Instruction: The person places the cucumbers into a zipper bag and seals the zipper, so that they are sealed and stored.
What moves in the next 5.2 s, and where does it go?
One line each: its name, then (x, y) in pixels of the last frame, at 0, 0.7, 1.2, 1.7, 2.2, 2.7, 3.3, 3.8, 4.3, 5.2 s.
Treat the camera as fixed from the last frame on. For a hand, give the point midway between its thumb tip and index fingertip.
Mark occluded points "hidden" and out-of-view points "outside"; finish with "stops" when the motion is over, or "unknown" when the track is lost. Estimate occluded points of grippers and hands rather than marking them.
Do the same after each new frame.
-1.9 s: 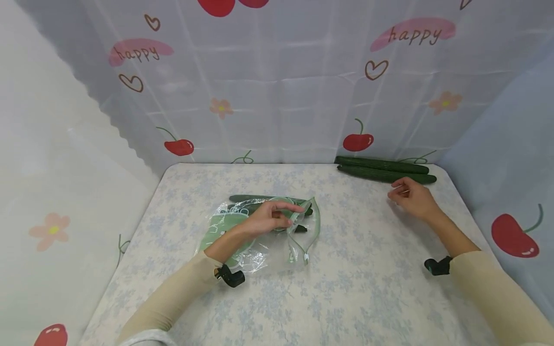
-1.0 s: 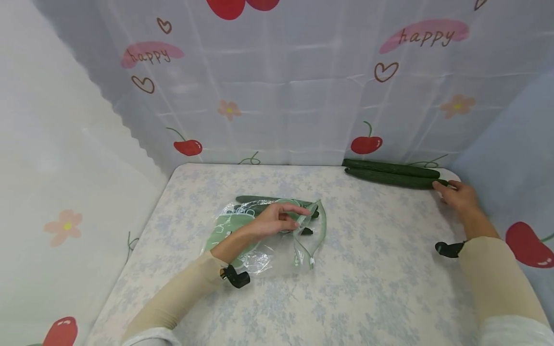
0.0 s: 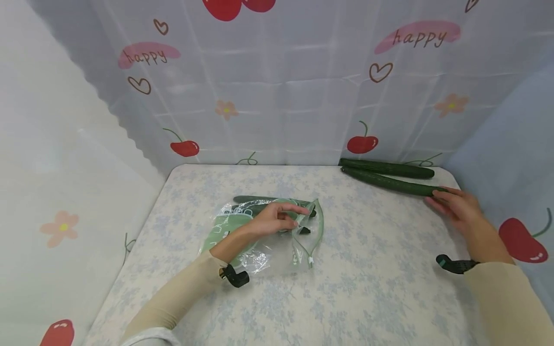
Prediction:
long dark green cucumber: (395, 185) (393, 185) (396, 192) (400, 210) (383, 227) (362, 233) (348, 235) (318, 234) (289, 232) (274, 236)
right hand: (438, 190) (444, 190) (450, 196) (463, 214) (442, 226) (416, 231) (402, 236) (364, 235) (333, 232) (321, 241)

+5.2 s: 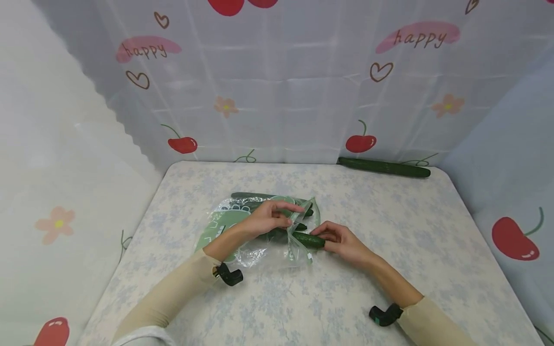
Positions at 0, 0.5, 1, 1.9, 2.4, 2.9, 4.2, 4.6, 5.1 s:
long dark green cucumber: (274, 234) (267, 235) (259, 233) (260, 233) (260, 233) hidden hidden hidden hidden
long dark green cucumber: (384, 167) (384, 167) (384, 167) (384, 167) (384, 167) (384, 167) (386, 173) (386, 176) (388, 186)
right hand: (320, 238) (314, 237) (312, 225) (356, 203) (407, 180) (434, 170) (428, 181) (428, 188) (433, 197)

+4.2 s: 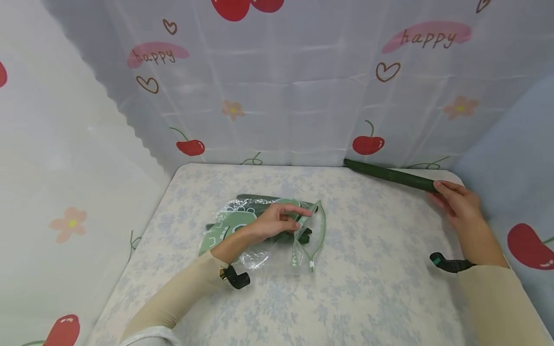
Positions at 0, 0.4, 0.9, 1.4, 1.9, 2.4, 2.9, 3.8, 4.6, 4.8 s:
long dark green cucumber: (394, 176) (393, 180) (395, 190) (395, 214) (390, 227) (368, 229) (337, 223) (300, 219) (276, 223) (275, 223)
right hand: (438, 184) (438, 191) (443, 201) (450, 222) (452, 232) (426, 231) (393, 225) (348, 220) (325, 219) (327, 223)

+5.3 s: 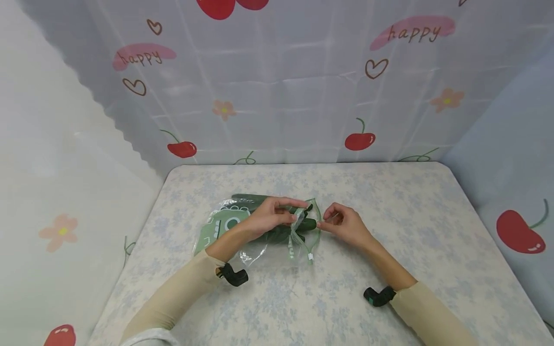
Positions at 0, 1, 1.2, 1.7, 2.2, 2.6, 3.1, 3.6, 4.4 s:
left hand: (305, 212) (307, 218) (314, 224) (326, 233) (306, 246) (301, 283) (307, 277) stops
right hand: (324, 223) (340, 227) (353, 235) (361, 245) (329, 276) (316, 282) (316, 274) (321, 267) (322, 232)

